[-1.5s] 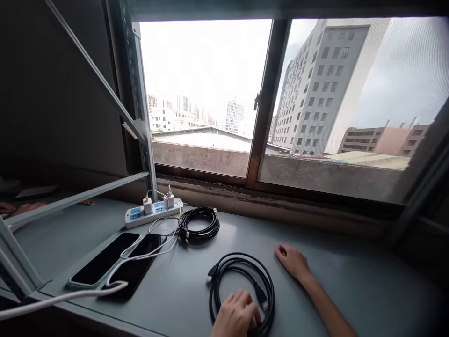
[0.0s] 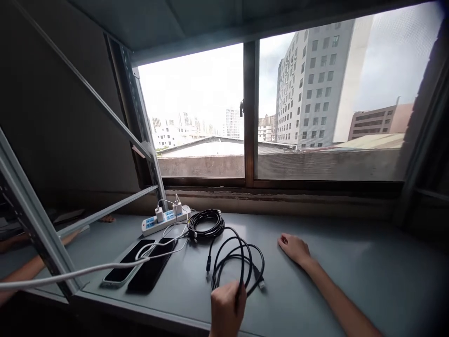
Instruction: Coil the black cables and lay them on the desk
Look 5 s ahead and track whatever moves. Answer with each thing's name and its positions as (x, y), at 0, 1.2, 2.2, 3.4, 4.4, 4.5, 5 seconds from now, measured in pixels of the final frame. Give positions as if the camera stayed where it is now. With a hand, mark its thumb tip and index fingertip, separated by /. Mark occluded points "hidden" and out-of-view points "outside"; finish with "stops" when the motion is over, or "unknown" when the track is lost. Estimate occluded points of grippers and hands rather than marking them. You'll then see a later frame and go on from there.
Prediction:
black HDMI cable: (236, 265) (238, 281) (237, 277) (239, 189) (242, 183) (237, 184) (261, 190)
left hand: (240, 283)/(242, 304) (258, 302)/(252, 320) (263, 298)/(254, 303) (244, 170)/(246, 170) (219, 163)/(221, 192) (234, 168)/(231, 194) (277, 209)/(248, 209)
right hand: (279, 239)/(282, 246) (278, 243)/(286, 248) (280, 244)/(287, 248) (246, 182)/(243, 190) (255, 177)/(252, 176) (252, 177)/(247, 184) (261, 177)/(260, 177)

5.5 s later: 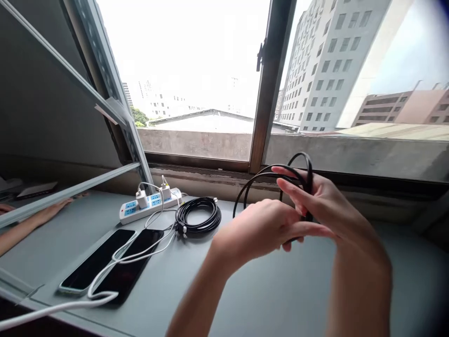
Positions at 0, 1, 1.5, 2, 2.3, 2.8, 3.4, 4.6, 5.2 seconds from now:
black HDMI cable: (277, 192) (271, 200) (304, 187) (285, 196) (296, 196) (287, 176) (266, 177) (252, 183) (261, 197)
left hand: (331, 233)/(298, 256) (251, 160)/(240, 187) (275, 167)/(272, 187) (252, 161)/(237, 179) (267, 177)/(263, 194) (278, 181)/(282, 184) (249, 174)/(251, 171) (232, 160)/(223, 170) (256, 163)/(235, 183)
right hand: (278, 182)/(274, 172) (273, 182)/(288, 203) (323, 171)/(351, 204) (298, 175)/(291, 157) (318, 173)/(303, 165) (305, 169)/(297, 150) (291, 158)/(295, 137) (257, 188)/(264, 194) (272, 175)/(279, 202)

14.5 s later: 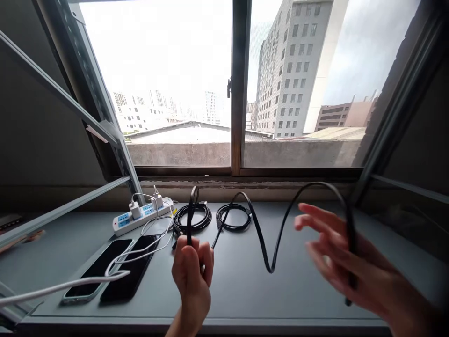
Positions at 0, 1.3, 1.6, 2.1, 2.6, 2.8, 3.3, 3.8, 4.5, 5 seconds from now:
black HDMI cable: (267, 225) (243, 171) (256, 179) (239, 183) (240, 172) (235, 187) (253, 199) (252, 184) (259, 183) (237, 171)
left hand: (189, 241)/(195, 263) (248, 158)/(256, 170) (233, 155)/(235, 166) (244, 157)/(247, 172) (240, 172)/(227, 203) (238, 164)/(230, 196) (261, 188)/(259, 182) (238, 172)/(240, 169) (243, 171)/(240, 185) (217, 163)/(217, 182)
right hand: (312, 241)/(294, 210) (251, 179)/(242, 177) (285, 151)/(281, 151) (240, 182)/(239, 163) (247, 170)/(244, 165) (238, 189)/(240, 168) (254, 174)/(251, 165) (255, 172)/(251, 161) (260, 168)/(279, 186) (248, 168)/(252, 177)

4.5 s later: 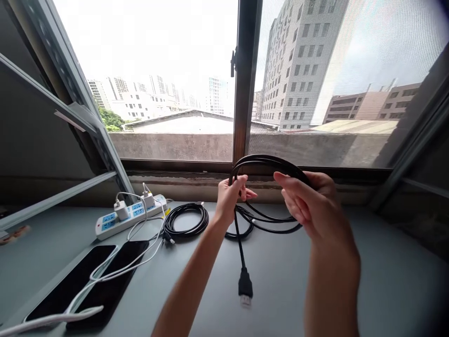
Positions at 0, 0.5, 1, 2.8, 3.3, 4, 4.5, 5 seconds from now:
black HDMI cable: (270, 195) (240, 175) (262, 206) (258, 180) (253, 193) (259, 193) (249, 191) (241, 190)
left hand: (248, 175)/(243, 194) (213, 162)/(213, 188) (237, 177)/(232, 189) (236, 169)/(233, 185) (236, 171)/(226, 197) (246, 174)/(251, 188) (251, 198)/(243, 180) (235, 171)/(228, 162)
right hand: (276, 177)/(305, 206) (255, 171)/(260, 183) (265, 176)/(265, 199) unknown

